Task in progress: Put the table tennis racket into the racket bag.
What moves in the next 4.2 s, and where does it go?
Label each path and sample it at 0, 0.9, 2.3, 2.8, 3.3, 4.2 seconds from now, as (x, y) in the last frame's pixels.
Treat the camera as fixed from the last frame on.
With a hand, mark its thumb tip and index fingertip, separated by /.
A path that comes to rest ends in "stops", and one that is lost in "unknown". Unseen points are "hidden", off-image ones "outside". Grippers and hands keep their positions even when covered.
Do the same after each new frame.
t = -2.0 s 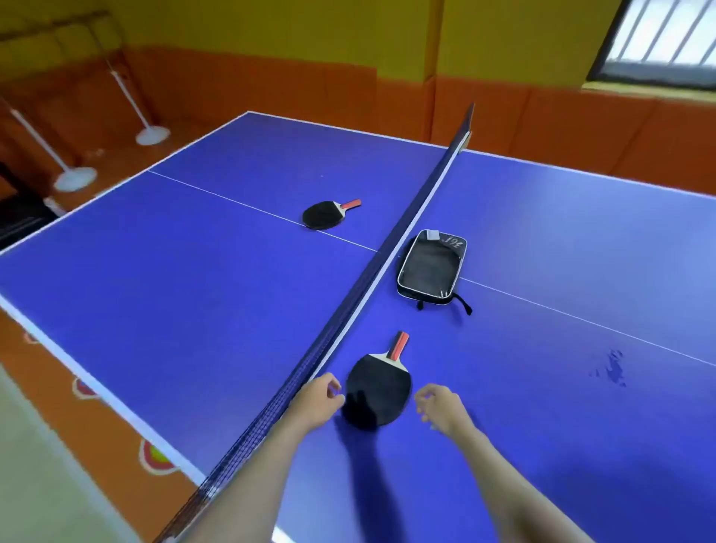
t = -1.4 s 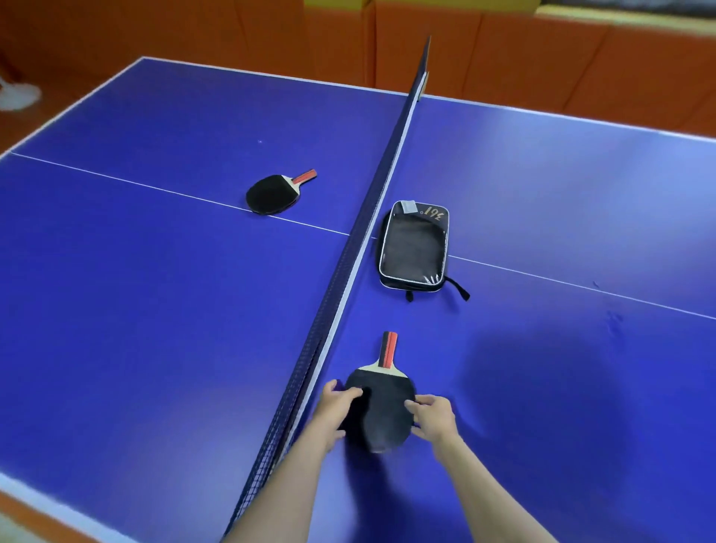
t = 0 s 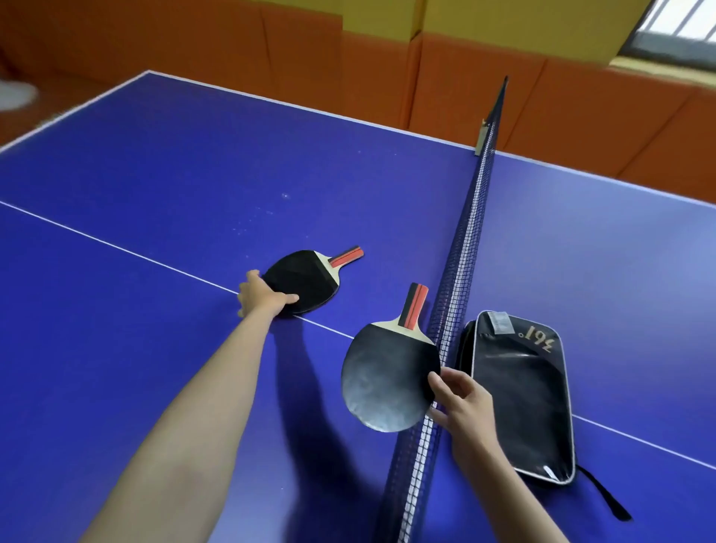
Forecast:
black table tennis racket with red handle: (392, 371) (427, 412) (436, 461) outside outside outside
black table tennis racket with red handle: (304, 279) (359, 396) (446, 473) outside outside outside
black racket bag with white trim: (519, 395) (519, 395) (511, 394) outside outside outside
left hand: (298, 297)/(259, 278) (334, 414)/(312, 413) (400, 481)/(382, 458) outside outside outside
right hand: (431, 377)/(429, 376) (473, 442)/(463, 434) (551, 465)/(566, 460) outside outside outside

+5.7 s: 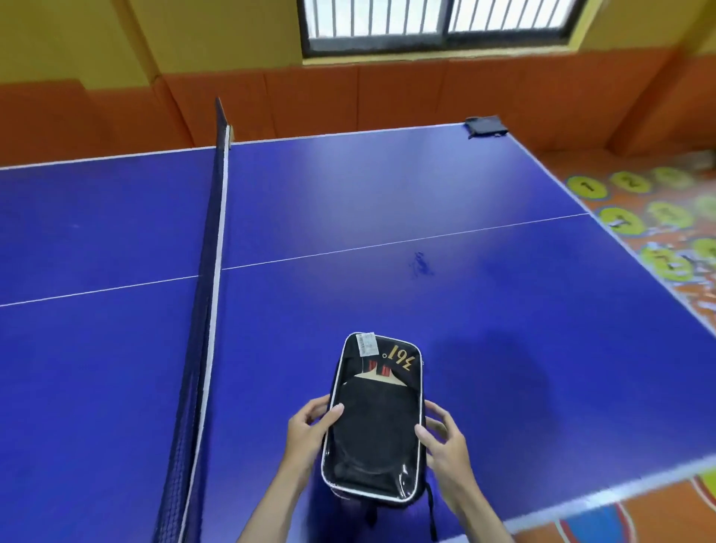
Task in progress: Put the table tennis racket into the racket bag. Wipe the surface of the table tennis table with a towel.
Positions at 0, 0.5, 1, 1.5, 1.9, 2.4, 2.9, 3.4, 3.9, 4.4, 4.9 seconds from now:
black table tennis racket with red handle: (376, 419) (602, 464) outside outside outside outside hidden hidden hidden hidden hidden
black racket bag with white trim: (375, 416) (594, 458) outside outside outside outside outside outside hidden hidden hidden
left hand: (342, 411)/(339, 403) (553, 438)/(548, 431) (711, 414)/(715, 414) outside outside outside outside outside outside (675, 146)/(664, 149) (566, 122)/(558, 125)
right hand: (416, 432)/(421, 408) (630, 481)/(642, 471) outside outside outside outside outside outside outside (694, 146)/(685, 148) (581, 117)/(576, 120)

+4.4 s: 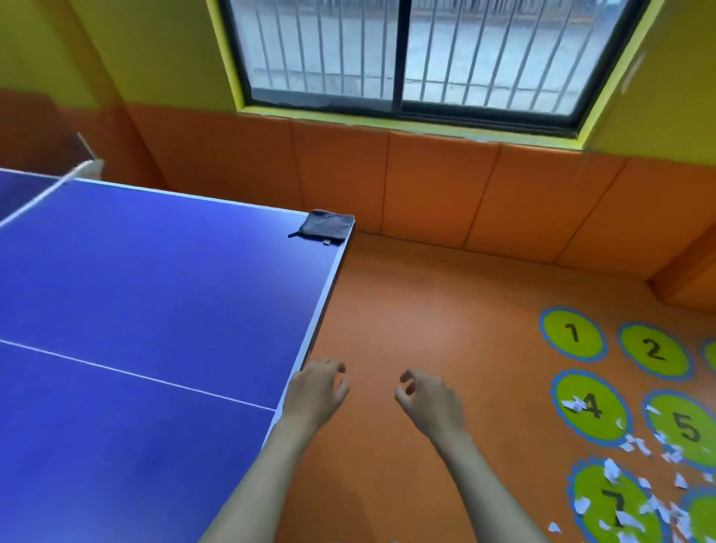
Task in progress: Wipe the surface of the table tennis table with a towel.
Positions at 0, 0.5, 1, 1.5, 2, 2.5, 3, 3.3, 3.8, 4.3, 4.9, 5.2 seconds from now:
folded dark gray towel: (326, 226) (326, 226) (326, 226) (327, 228) (327, 226) (312, 270) (307, 230) (299, 230) (274, 264) (285, 224) (235, 260) (260, 217)
left hand: (344, 374)/(342, 369) (313, 263)/(309, 263) (300, 233)/(300, 235) (298, 261)/(290, 258) (297, 265)/(291, 259) (277, 291)/(273, 286) (253, 297)/(244, 292) (251, 303)/(242, 293) (231, 291)/(223, 287) (212, 293)/(204, 286) (184, 286)/(174, 279) (181, 290)/(167, 280)
right hand: (397, 385)/(400, 380) (349, 261)/(351, 262) (333, 222)/(334, 220) (320, 233)/(308, 226) (319, 235)/(308, 225) (302, 281)/(289, 271) (300, 231)/(290, 229) (291, 231)/(282, 228) (267, 268)/(253, 268) (275, 226)/(268, 221) (228, 263)/(214, 260) (250, 219)/(244, 215)

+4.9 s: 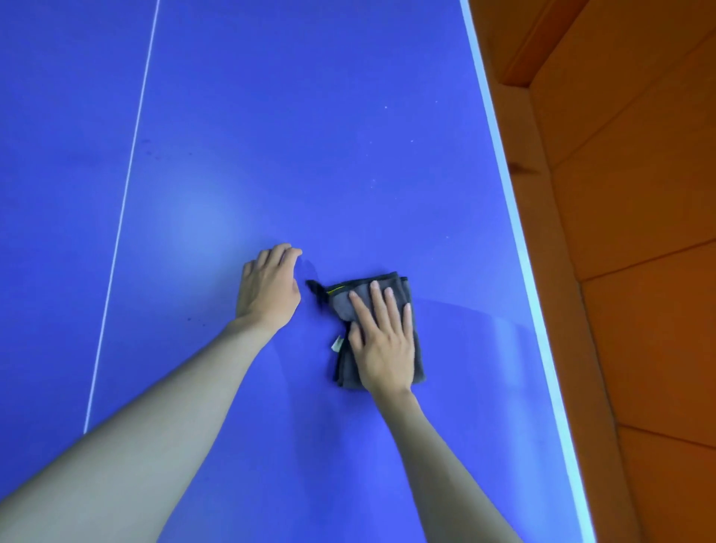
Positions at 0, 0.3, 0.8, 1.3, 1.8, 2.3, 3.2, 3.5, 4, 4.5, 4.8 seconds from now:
folded dark gray towel: (375, 331) (509, 307) (396, 270) (421, 250) (473, 222) (347, 202) (365, 156) (368, 158) (471, 165) (344, 172) (207, 173)
left hand: (281, 280)/(293, 253) (284, 272)/(293, 238) (283, 254)/(292, 233) (286, 213)/(294, 181) (280, 217)/(300, 193) (271, 172)/(285, 146) (270, 179)/(283, 157) (268, 184)/(283, 155) (264, 182)/(282, 156) (228, 190)/(238, 167) (96, 209)/(94, 182)
right hand: (361, 322)/(360, 292) (492, 293)/(499, 270) (378, 261)/(387, 233) (404, 246)/(406, 217) (453, 208)/(472, 189) (330, 202)/(330, 176) (345, 150)/(355, 127) (353, 156)/(354, 133) (451, 154)/(466, 135) (325, 164)/(340, 141) (188, 168)/(200, 142)

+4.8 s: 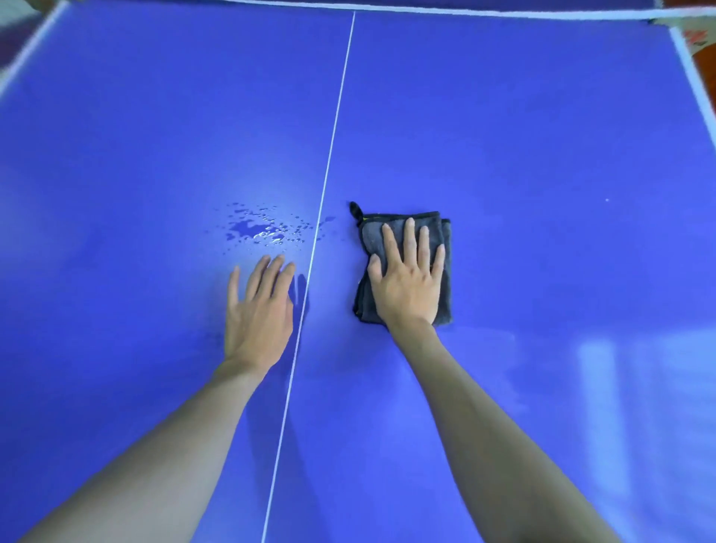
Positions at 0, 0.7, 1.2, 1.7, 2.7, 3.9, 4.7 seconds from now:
folded dark gray towel: (404, 269) (472, 286) (403, 328) (401, 379) (356, 472) outside outside
left hand: (279, 296)/(282, 266) (249, 320)/(270, 274) (249, 313)/(277, 273) (251, 393)/(269, 360) (225, 453)/(251, 417) outside outside
right hand: (379, 257)/(392, 226) (455, 274)/(468, 246) (376, 312)/(397, 282) (384, 369)/(392, 331) (333, 458)/(347, 414) outside/(357, 519) outside

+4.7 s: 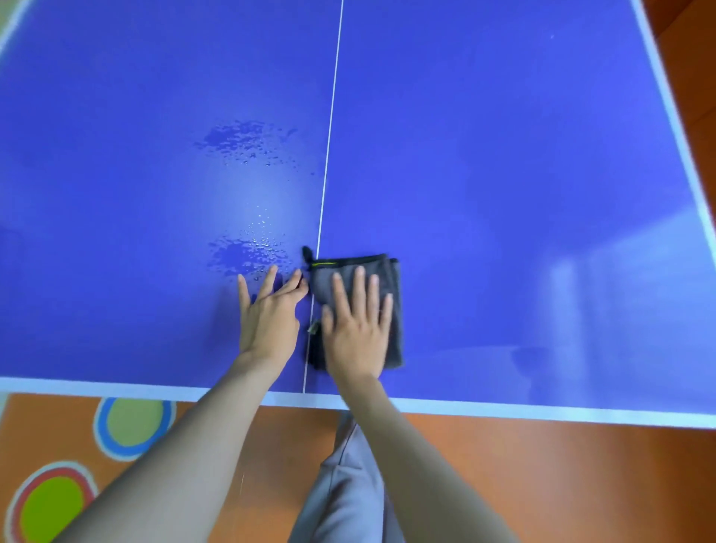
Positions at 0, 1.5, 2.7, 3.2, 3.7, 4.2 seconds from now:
folded dark gray towel: (356, 312) (350, 369) (369, 99) (377, 204) (397, 355) (406, 218)
left hand: (271, 316)/(303, 281) (269, 273)/(288, 257) (286, 206)/(300, 183) (291, 215)/(301, 182) (302, 262)/(310, 237) (318, 215)/(316, 188)
right hand: (332, 304)/(343, 273) (320, 360)/(333, 326) (347, 93)/(355, 72) (354, 200)/(362, 173) (369, 352)/(382, 318) (381, 209)/(396, 184)

